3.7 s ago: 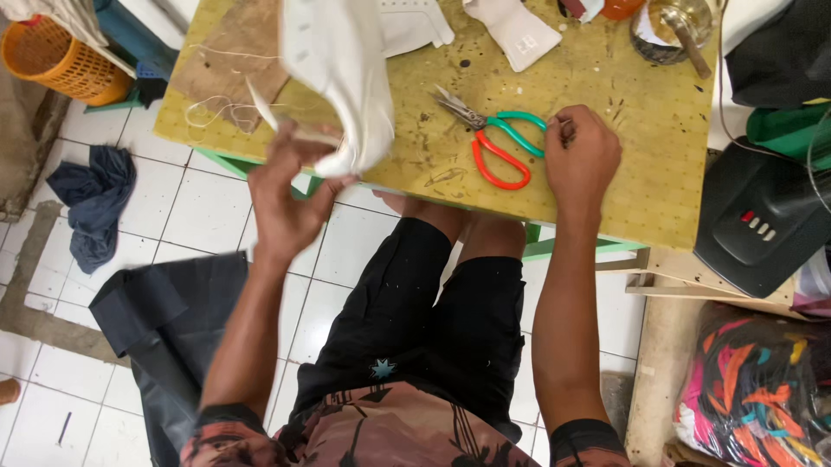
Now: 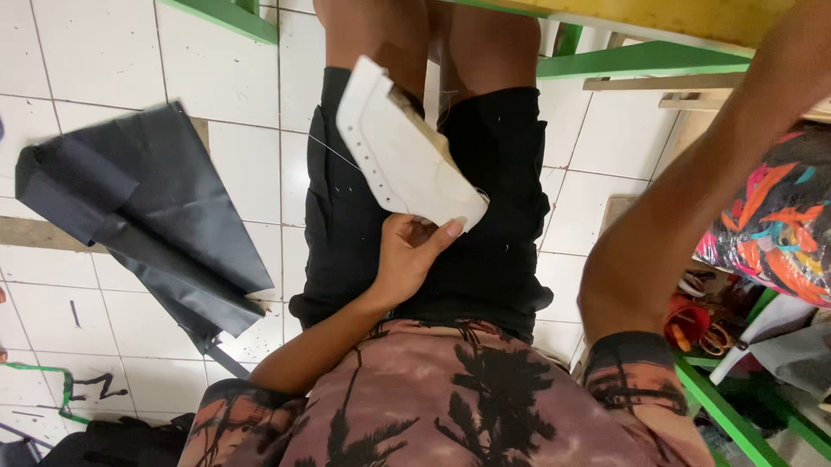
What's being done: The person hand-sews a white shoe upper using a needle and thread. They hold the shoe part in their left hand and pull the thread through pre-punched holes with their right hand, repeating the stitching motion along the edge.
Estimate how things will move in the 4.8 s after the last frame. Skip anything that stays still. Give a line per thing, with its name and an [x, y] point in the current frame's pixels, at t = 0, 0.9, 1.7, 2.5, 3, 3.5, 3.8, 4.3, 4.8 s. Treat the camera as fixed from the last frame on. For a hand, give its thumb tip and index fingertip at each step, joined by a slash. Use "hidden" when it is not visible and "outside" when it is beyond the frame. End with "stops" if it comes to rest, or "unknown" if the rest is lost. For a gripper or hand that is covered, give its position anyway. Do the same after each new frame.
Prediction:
white shoe upper: [405, 153] [396, 166] [389, 170] [387, 174] [409, 202] [432, 192] [415, 168] [404, 196] [360, 200]
needle with white thread: hidden [455, 203] [447, 202] [449, 207] [468, 215] [477, 212] [471, 212] [482, 230] [433, 235]
left hand: [455, 233]/[454, 216] [450, 215]/[437, 187] [439, 216]/[427, 191] [444, 221]/[429, 194] [459, 247]/[438, 205] [458, 245]/[458, 228] [421, 215]/[427, 230] [453, 261]/[454, 255] [414, 270]/[429, 257]
right hand: [817, 5]/outside [472, 221]/[463, 203] [466, 215]/[451, 202] [468, 221]/[453, 206] [486, 229]/[466, 218] [490, 228]/[479, 221] [485, 227]/[475, 217] [502, 241]/[490, 241] [452, 243]/[443, 245]

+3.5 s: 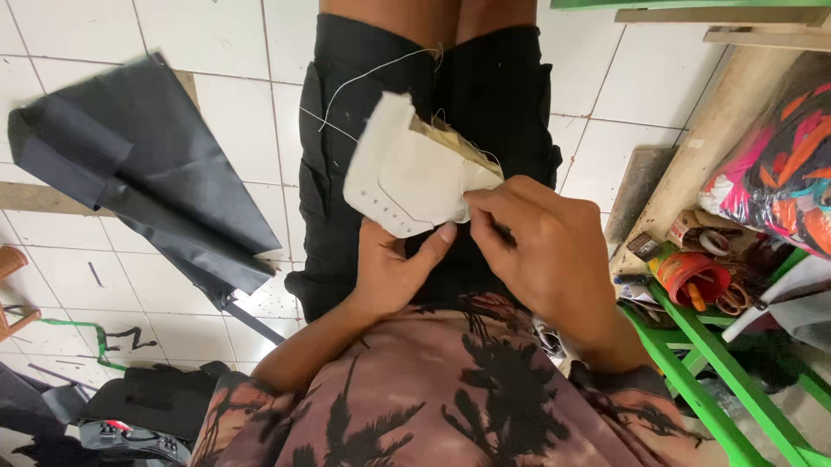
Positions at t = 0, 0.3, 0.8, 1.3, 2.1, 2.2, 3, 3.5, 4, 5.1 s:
white shoe upper: [413, 171] [391, 142] [379, 178] [331, 180] [441, 153] [438, 151] [423, 131] [421, 130] [449, 145] [444, 136]
needle with white thread: [465, 196] [457, 196] [462, 230] [403, 237] [504, 214] [504, 216] hidden hidden hidden [489, 197]
left hand: [445, 231]/[444, 211] [403, 196]/[410, 213] [444, 243]/[443, 237] [404, 248]/[420, 233] [434, 211]/[451, 180] [440, 207]/[453, 172] [464, 210]/[469, 200] [447, 204]/[454, 212] [468, 211]/[471, 219] [437, 186]/[449, 154]
right hand: [480, 214]/[467, 207] [474, 214]/[462, 203] [486, 244]/[471, 244] [426, 247]/[415, 250] [524, 229]/[513, 227] [521, 235]/[512, 226] [512, 210]/[510, 204] [489, 192]/[491, 209] [506, 205]/[508, 224] [497, 211]/[494, 212]

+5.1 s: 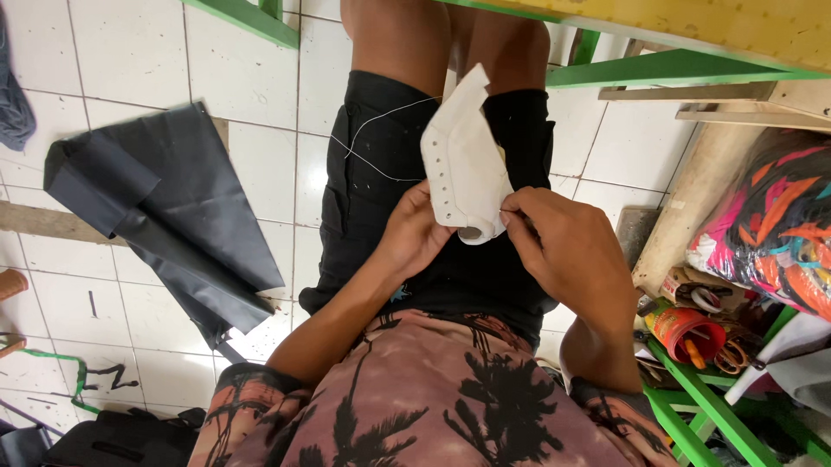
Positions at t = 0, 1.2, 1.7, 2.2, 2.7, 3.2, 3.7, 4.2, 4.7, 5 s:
white shoe upper: [464, 162] [432, 142] [414, 136] [417, 136] [423, 144] [351, 137] [355, 163] [353, 214] [364, 220] [365, 237]
needle with white thread: [503, 208] [474, 202] [483, 192] [482, 192] [460, 191] [489, 227] [455, 158] [502, 166] [495, 148] [501, 149]
left hand: [454, 208]/[465, 182] [464, 221]/[460, 227] [448, 207]/[434, 234] [447, 202]/[426, 240] [450, 214]/[444, 228] [383, 193]/[385, 199] [380, 223]/[379, 226] [386, 254]/[410, 228] [407, 245]/[423, 211] [377, 257]/[385, 227]
right hand: [509, 218]/[506, 221] [487, 206]/[480, 218] [488, 203]/[480, 209] [486, 201]/[488, 146] [469, 200]/[479, 147] [520, 277]/[517, 260] [472, 197]/[467, 163] [431, 238]/[427, 180] [435, 245]/[423, 203] [434, 217]/[422, 214]

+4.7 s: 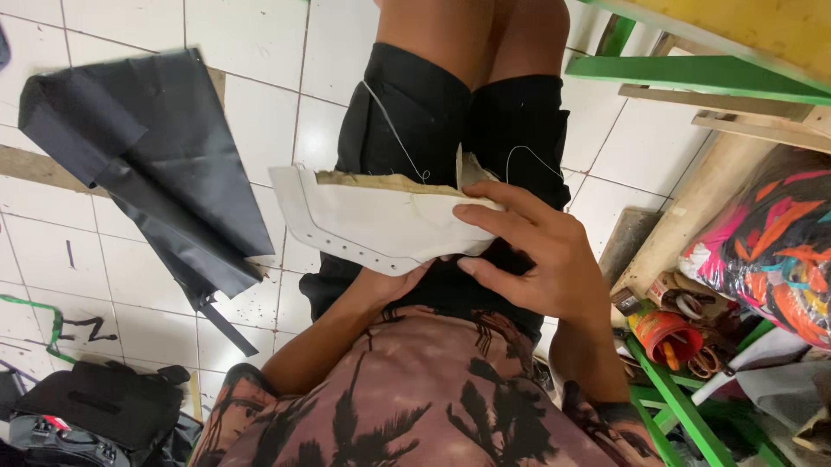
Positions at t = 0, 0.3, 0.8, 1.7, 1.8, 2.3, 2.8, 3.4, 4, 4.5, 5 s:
white shoe upper: [383, 221] [378, 234] [366, 245] [360, 238] [366, 211] [375, 195] [381, 196] [379, 200] [380, 204] [389, 223] [463, 246]
needle with white thread: [530, 154] [528, 149] [517, 153] [516, 157] [517, 150] [519, 163] [452, 241] [447, 242] [450, 244] [459, 251] [486, 262]
left hand: [422, 247]/[444, 213] [383, 249]/[395, 219] [384, 245]/[388, 207] [439, 265]/[424, 208] [439, 266]/[420, 208] [422, 253]/[405, 216] [427, 251]/[425, 234] [431, 254]/[426, 231] [433, 256]/[425, 230] [444, 268]/[424, 225] [466, 291]/[461, 260]
right hand: [463, 260]/[457, 216] [464, 230]/[454, 228] [462, 228]/[458, 239] [459, 231]/[455, 238] [462, 229]/[457, 235] [528, 184]/[536, 187] [472, 263]/[456, 243] [468, 261]/[449, 243] [469, 262]/[452, 246] [479, 269]/[461, 259] [498, 274]/[487, 271]

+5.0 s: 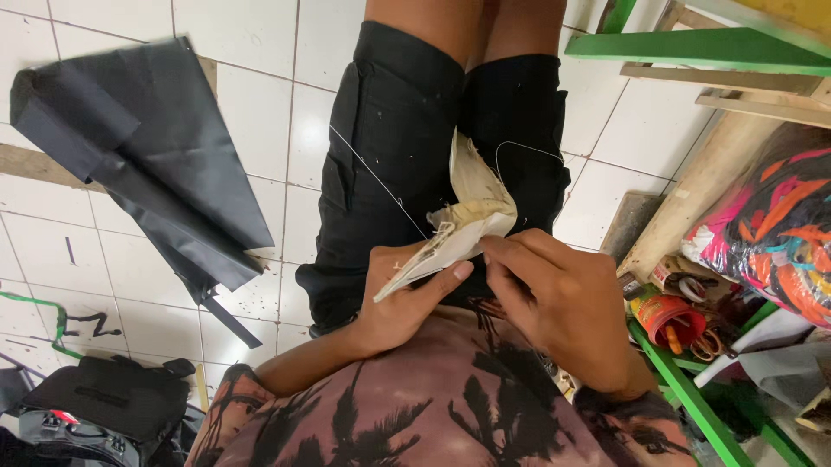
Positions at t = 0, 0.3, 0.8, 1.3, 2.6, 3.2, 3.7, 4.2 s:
white shoe upper: [457, 227] [435, 181] [448, 162] [442, 151] [407, 174] [394, 171] [387, 176] [371, 169]
needle with white thread: [480, 241] [500, 221] [506, 217] [492, 217] [475, 224] [461, 215] [460, 217] [471, 200]
left hand: [461, 273]/[456, 242] [443, 260]/[442, 260] [465, 246]/[476, 223] [408, 208]/[422, 173] [444, 233]/[443, 220] [445, 235]/[437, 196] [430, 238]/[426, 201] [424, 221]/[401, 169]
right hand: [493, 254]/[481, 251] [511, 237]/[505, 231] [521, 238]/[521, 228] [503, 233]/[507, 232] [484, 233]/[478, 232] [474, 227]/[472, 238] [480, 226]/[470, 236] [486, 234]/[469, 243]

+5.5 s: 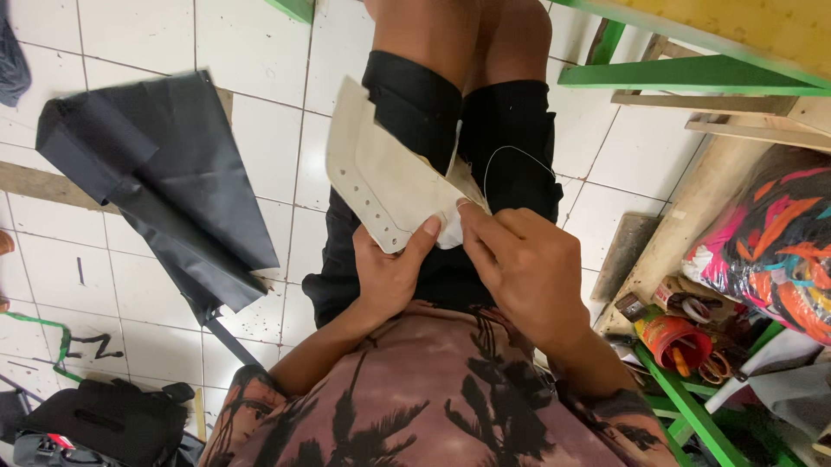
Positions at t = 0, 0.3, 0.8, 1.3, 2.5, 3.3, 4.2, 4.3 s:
white shoe upper: [393, 175] [406, 181] [391, 169] [389, 157] [403, 207] [392, 203] [387, 208] [387, 211]
needle with white thread: [458, 208] [459, 220] [539, 220] [550, 267] hidden hidden hidden hidden
left hand: [434, 229]/[429, 217] [440, 236]/[437, 229] [417, 222]/[409, 200] [414, 212]/[401, 186] [412, 247]/[416, 243] [368, 230]/[377, 229] [434, 237]/[439, 241] [434, 235]/[439, 224]
right hand: [467, 226]/[462, 212] [465, 231]/[465, 235] [587, 232]/[595, 237] [618, 328]/[644, 304] [441, 287]/[469, 236] [459, 262]/[470, 234] [455, 257]/[458, 256] [455, 263]/[457, 263]

